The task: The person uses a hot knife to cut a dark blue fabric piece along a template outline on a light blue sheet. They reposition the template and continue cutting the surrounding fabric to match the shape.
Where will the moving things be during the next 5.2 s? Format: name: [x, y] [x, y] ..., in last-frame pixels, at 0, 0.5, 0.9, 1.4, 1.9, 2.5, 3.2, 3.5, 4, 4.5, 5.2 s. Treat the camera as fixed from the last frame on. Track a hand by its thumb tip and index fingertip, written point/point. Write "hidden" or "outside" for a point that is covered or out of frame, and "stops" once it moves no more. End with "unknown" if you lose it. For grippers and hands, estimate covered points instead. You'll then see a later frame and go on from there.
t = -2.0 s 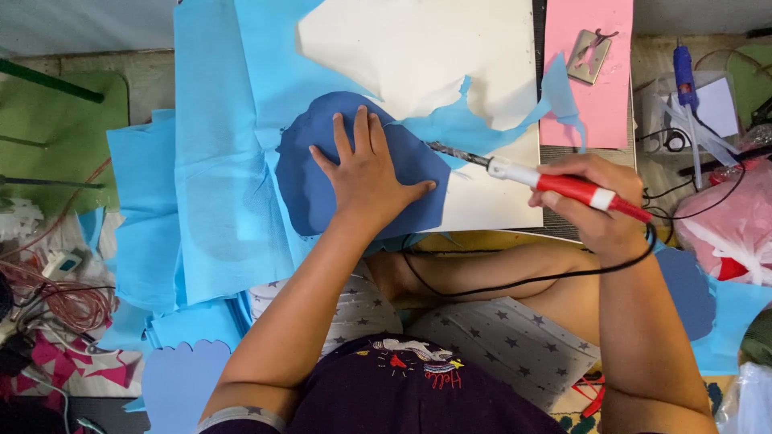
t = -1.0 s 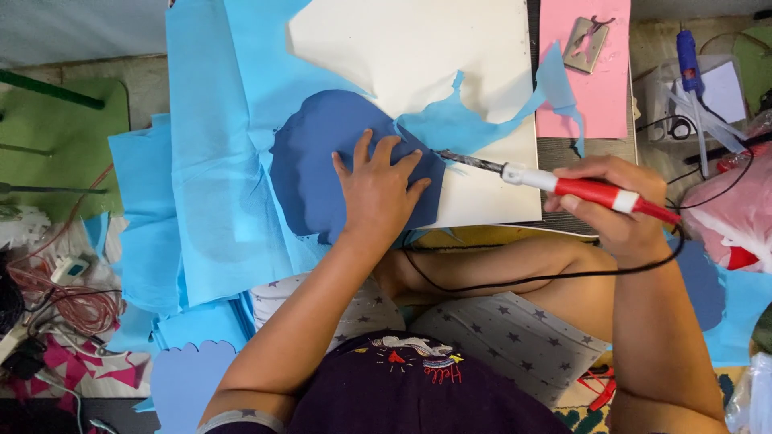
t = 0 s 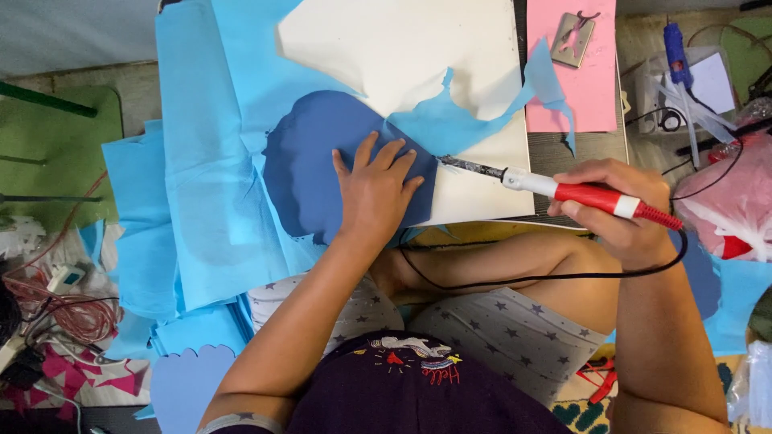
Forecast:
red and white hot knife: [560, 190] [560, 195] [549, 188] [551, 186] [545, 183] [559, 195] [634, 118] [580, 80] [567, 85] [587, 82] [587, 82]
jagged light blue fabric scrap: [458, 123] [458, 123] [458, 123] [458, 123] [458, 123] [458, 123] [458, 123] [458, 123] [458, 123] [430, 126] [245, 47]
right hand: [562, 202]/[561, 184] [562, 206]/[565, 189] [553, 198]/[555, 183] [552, 199]/[555, 181] [544, 193]/[547, 178] [561, 208]/[563, 192] [626, 135]/[640, 125] [581, 99]/[581, 95] [579, 119]/[568, 104] [466, 106]/[467, 108] [308, 92]/[266, 25]

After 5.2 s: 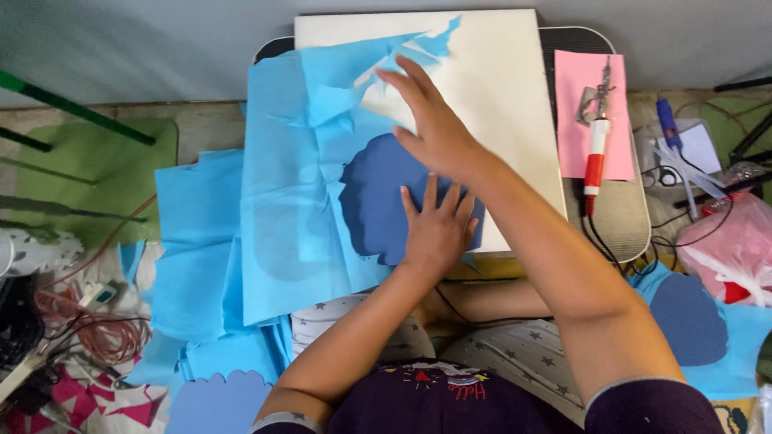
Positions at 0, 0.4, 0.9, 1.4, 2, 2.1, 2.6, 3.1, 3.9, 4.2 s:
dark blue scalloped petal template: [404, 199] [408, 196] [443, 217] [462, 210] [460, 208] [463, 208] [487, 197] [482, 213] [436, 218] [423, 215]
large light blue fabric sheet: [294, 181] [294, 181] [300, 188] [294, 188] [287, 189] [290, 186] [294, 176] [298, 200] stops
light blue fabric petal cutout: hidden hidden hidden hidden hidden hidden hidden [493, 222] [439, 218] [431, 214]
jagged light blue fabric scrap: [356, 89] [379, 114] stops
left hand: [470, 220]/[473, 191] [449, 217]/[465, 191] [387, 186]/[363, 150] [366, 183]/[363, 155] [366, 180]/[362, 152] [366, 178]/[364, 151] [359, 171]/[376, 154] [459, 255]/[463, 246] [415, 282]/[417, 257] [426, 307]/[428, 273]
right hand: [398, 128]/[379, 74] [478, 182]/[492, 156] [456, 249]/[465, 208] [473, 241]/[485, 204] [472, 240]/[485, 200] [473, 238]/[485, 198] [554, 281]/[539, 251] [541, 274]/[581, 249] [469, 321]/[466, 317] [466, 316]/[467, 312]

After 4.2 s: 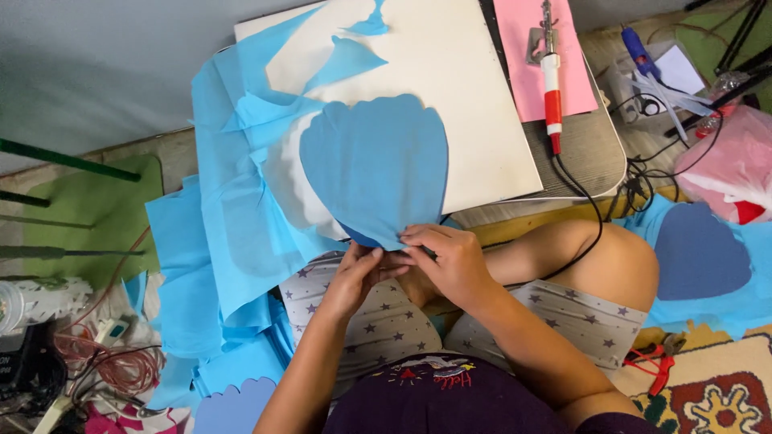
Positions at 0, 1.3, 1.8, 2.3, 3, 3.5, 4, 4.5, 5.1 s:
dark blue scalloped petal template: [374, 175] [411, 213] [409, 215] [425, 227] [575, 148] [584, 46] outside [339, 96] [367, 169]
large light blue fabric sheet: [241, 175] [241, 175] [241, 175] [241, 175] [268, 168] [318, 151] [317, 159] [326, 164] [324, 147]
light blue fabric petal cutout: [375, 169] hidden hidden [697, 226] stops
left hand: [380, 251]/[384, 224] [368, 275]/[383, 259] [375, 273]/[385, 256] [405, 296]/[390, 320] [304, 180]/[274, 140] [394, 159]/[370, 112] [398, 162]/[359, 116] [338, 173]/[329, 153] [280, 136]/[275, 115]

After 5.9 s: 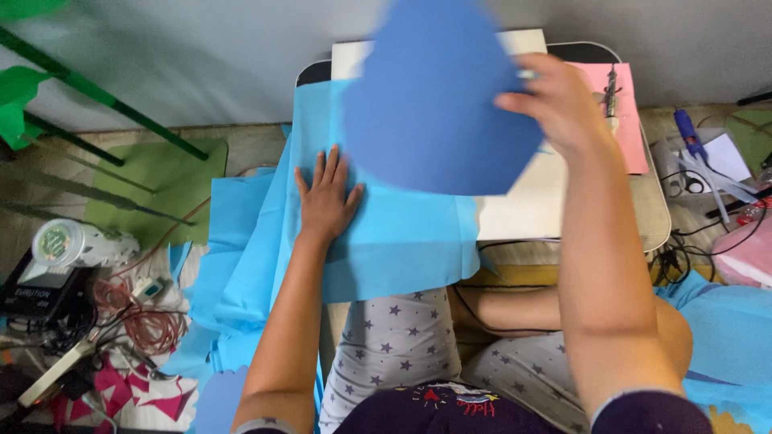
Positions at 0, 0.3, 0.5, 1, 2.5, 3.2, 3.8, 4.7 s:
dark blue scalloped petal template: [437, 99] [374, 131] [382, 138] [397, 133] [394, 137] [387, 142] [424, 141] [414, 130]
left hand: [360, 187]/[347, 158] [352, 186]/[346, 165] [354, 184]/[342, 163] [359, 193]/[343, 170] [363, 201]/[349, 172] [363, 194]/[348, 169] [357, 206]/[348, 165] [372, 200]/[344, 167]
right hand: [494, 103]/[500, 68] [412, 107]/[404, 88] [415, 110]/[413, 91] [386, 171]/[386, 162] [400, 184]/[414, 191] [392, 197]/[402, 203] [385, 194]/[388, 207] [395, 176]/[398, 144]

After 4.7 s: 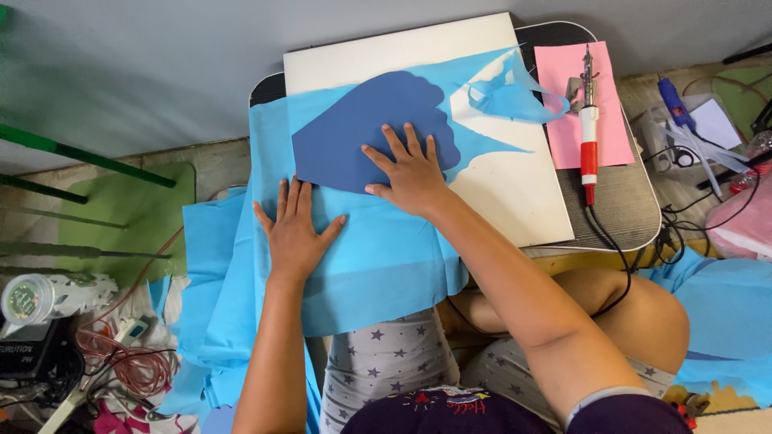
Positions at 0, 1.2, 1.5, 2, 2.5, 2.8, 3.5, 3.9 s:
dark blue scalloped petal template: [379, 134] [383, 165] [383, 171] [380, 175] [379, 183] stops
large light blue fabric sheet: [358, 205] [357, 231] [353, 237] [348, 239] [345, 248] [345, 248] [347, 244] [345, 240]
left hand: [344, 215]/[310, 182] [388, 215]/[366, 160] [388, 219]/[365, 169] [387, 223]/[367, 172] [374, 167]/[362, 145] [373, 140]/[368, 127] [379, 120]/[381, 123] [383, 123]/[383, 121]
right hand: [365, 186]/[366, 149] [452, 227]/[464, 202] [451, 229]/[471, 198] [451, 238]/[471, 204] [376, 217]/[379, 175] stops

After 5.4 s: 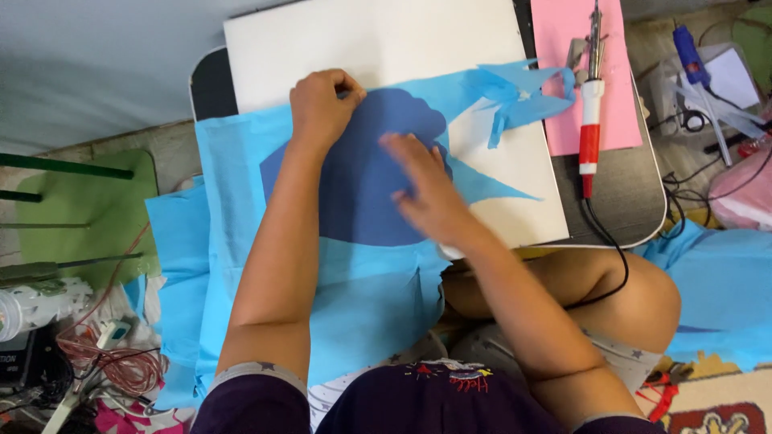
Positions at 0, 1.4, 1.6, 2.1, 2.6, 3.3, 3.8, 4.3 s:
dark blue scalloped petal template: [362, 169] [367, 169] [365, 172] [367, 173] [368, 159] [370, 153] stops
left hand: [360, 93]/[360, 99] [362, 90]/[361, 93] [362, 92]/[361, 94] [369, 101]/[373, 99] [425, 153]/[381, 87] [426, 158]/[388, 86] stops
right hand: [398, 195]/[386, 145] [455, 200]/[447, 155] [453, 200]/[439, 161] [373, 220]/[373, 179] [431, 241]/[432, 231] [436, 241]/[435, 229] stops

